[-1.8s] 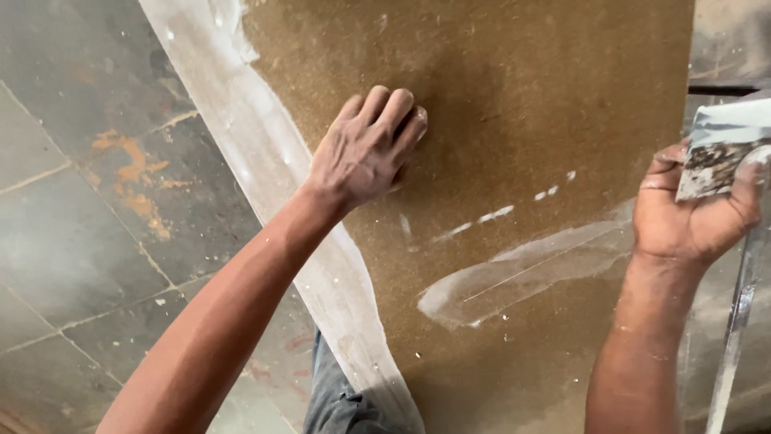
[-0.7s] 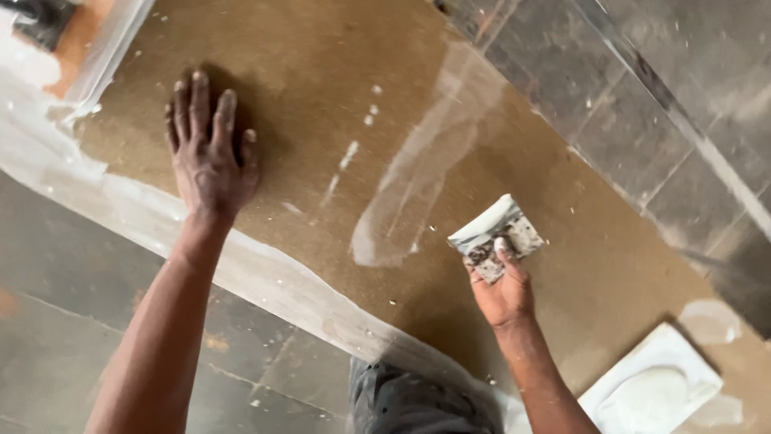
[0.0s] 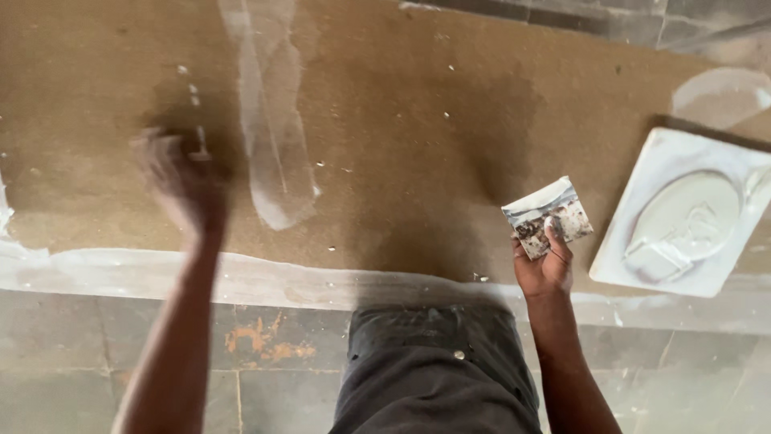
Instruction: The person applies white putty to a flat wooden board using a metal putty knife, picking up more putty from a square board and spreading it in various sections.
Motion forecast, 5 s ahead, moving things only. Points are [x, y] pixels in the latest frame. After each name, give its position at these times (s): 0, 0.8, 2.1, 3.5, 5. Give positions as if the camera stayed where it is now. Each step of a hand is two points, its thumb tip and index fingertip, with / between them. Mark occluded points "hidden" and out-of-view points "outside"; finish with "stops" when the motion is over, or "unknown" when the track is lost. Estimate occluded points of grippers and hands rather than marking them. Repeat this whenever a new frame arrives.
metal putty knife: [547, 217] [578, 195] [541, 225] [455, 210] [509, 231]
left hand: [194, 145]/[177, 133] [438, 116]/[443, 92] [366, 212]/[416, 177] [301, 237]/[326, 195] [350, 271]/[383, 278]
right hand: [550, 224]/[550, 210] [589, 203]/[586, 188] [545, 239]/[542, 214] [464, 230]/[461, 210] [513, 246]/[509, 220]

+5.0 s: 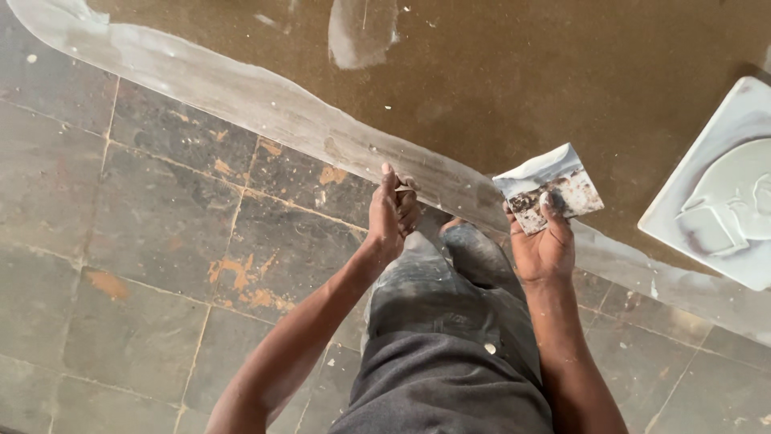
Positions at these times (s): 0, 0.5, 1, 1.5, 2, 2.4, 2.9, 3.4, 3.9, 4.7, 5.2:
metal putty knife: [548, 188] [542, 234] [630, 287] [646, 258] [659, 249] [585, 212] [591, 225] [630, 220] [627, 215] [720, 217] [694, 168]
square white putty board: [735, 187] [735, 187] [735, 187] [724, 132] [723, 131] [591, 88] outside outside stops
left hand: [384, 167]/[411, 188] [423, 164]/[444, 185] [509, 177]/[510, 182] [567, 185]/[564, 150] [562, 141]/[546, 135] [391, 105]/[399, 118] [307, 57]/[310, 47] [328, 67]/[326, 89] [555, 109]/[565, 92] [641, 125]/[656, 80] [585, 123]/[604, 94]
right hand: [548, 200]/[551, 179] [550, 244]/[550, 228] [641, 299]/[641, 277] [659, 268]/[657, 248] [672, 256]/[666, 234] [601, 218]/[581, 199] [608, 228]/[584, 203] [647, 229]/[636, 206] [647, 225]/[634, 201] [736, 227]/[725, 204] [698, 178]/[696, 166]

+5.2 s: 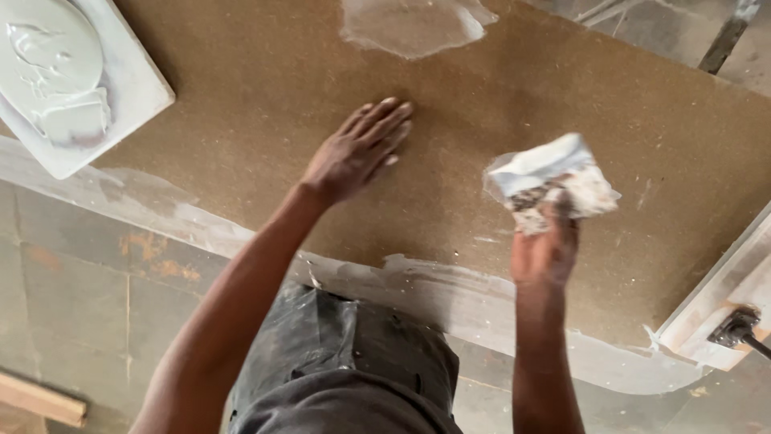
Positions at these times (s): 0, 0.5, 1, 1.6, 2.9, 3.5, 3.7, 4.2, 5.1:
metal putty knife: [554, 182] [436, 101] [494, 94] [325, 54] [370, 103] [463, 80] [318, 67] [392, 94] [394, 114]
left hand: [396, 153]/[407, 114] [332, 176]/[342, 143] [328, 189]/[344, 160] [324, 199]/[342, 173] [321, 197]/[335, 173] [329, 198]/[339, 180] [337, 213]/[351, 200] [331, 210]/[338, 198] [322, 213]/[329, 198]
right hand: [551, 200]/[565, 176] [427, 127]/[431, 102] [479, 109]/[484, 88] [330, 71]/[329, 58] [379, 134]/[387, 124] [463, 107]/[466, 100] [335, 93]/[337, 87] [389, 118]/[393, 109] [402, 142]/[404, 134]

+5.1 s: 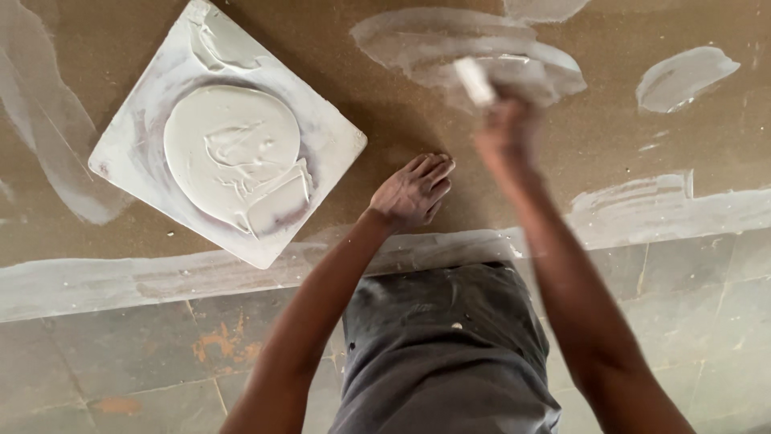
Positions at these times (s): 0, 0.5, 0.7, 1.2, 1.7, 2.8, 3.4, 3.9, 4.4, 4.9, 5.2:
metal putty knife: [479, 82] [434, 83] [611, 80] [412, 55] [421, 87] [527, 88] [635, 197] [646, 184] [668, 184] [696, 159] [693, 136]
left hand: [440, 197]/[443, 181] [438, 197]/[444, 179] [435, 198]/[437, 183] [434, 205]/[437, 186] [434, 203]/[442, 182] [428, 194]/[431, 181] [438, 191]/[446, 173] [455, 183]/[473, 161] [497, 172]/[510, 146] [523, 108]/[546, 82] [526, 102]/[543, 80]
right hand: [497, 104]/[494, 97] [468, 106]/[467, 87] [596, 94]/[597, 83] [445, 75]/[451, 66] [438, 117]/[443, 104] [525, 103]/[528, 84] [634, 206]/[635, 192] [647, 195]/[646, 185] [672, 191]/[669, 178] [695, 166]/[697, 151] [697, 144]/[698, 129]

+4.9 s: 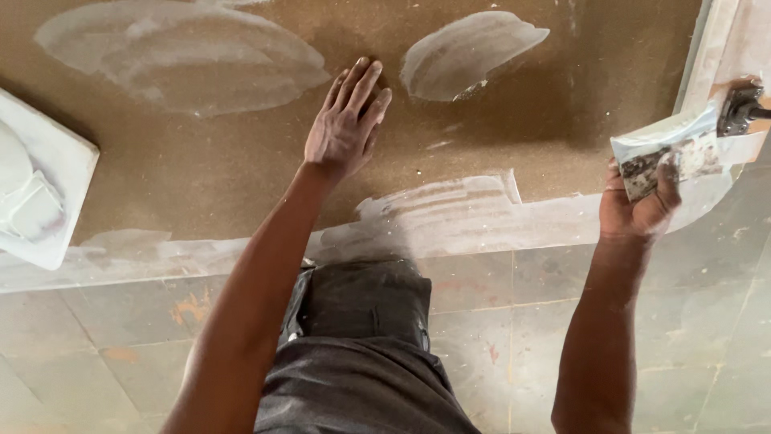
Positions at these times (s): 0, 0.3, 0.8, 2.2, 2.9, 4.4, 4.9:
metal putty knife: [666, 152] [657, 121] [649, 100] [617, 150] [610, 160] [556, 230] [631, 263]
left hand: [375, 125]/[388, 93] [379, 117]/[386, 91] [386, 104]/[388, 76] [391, 86]/[393, 41] [418, 75]/[409, 14] [613, 142]/[635, 91] [570, 243]/[585, 212]
right hand: [660, 164]/[672, 141] [658, 134]/[670, 109] [655, 111]/[668, 82] [621, 161]/[633, 136] [612, 167]/[627, 148] [562, 240]/[575, 230] [638, 268]/[648, 261]

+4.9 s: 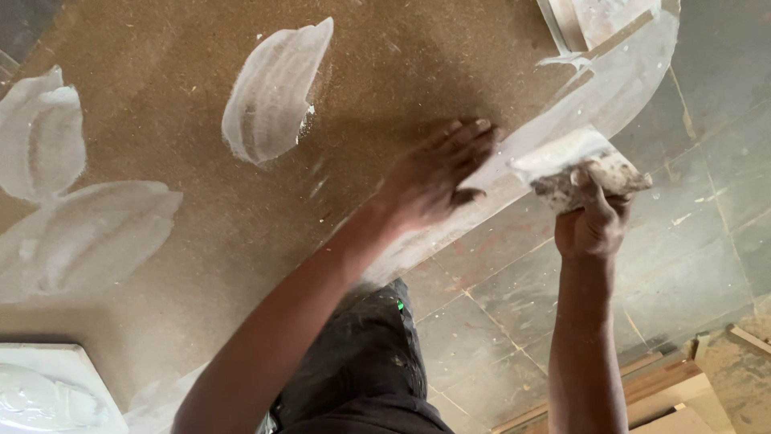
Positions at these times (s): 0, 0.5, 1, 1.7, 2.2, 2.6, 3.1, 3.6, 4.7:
metal putty knife: [578, 170] [473, 82] [546, 55] [500, 93] [567, 90] [438, 95] [356, 48] outside [524, 95]
left hand: [486, 194]/[495, 144] [420, 136]/[424, 109] [418, 133]/[415, 97] [396, 105]/[381, 64] [393, 107]/[377, 64] [289, 88]/[291, 61] [186, 117]/[170, 91] [202, 117]/[176, 94] [207, 122]/[178, 98]
right hand: [587, 173]/[599, 155] [470, 103]/[473, 83] [541, 76]/[539, 54] [504, 111]/[501, 93] [572, 108]/[571, 79] [445, 85]/[438, 77] [391, 53]/[379, 38] outside [524, 117]/[531, 93]

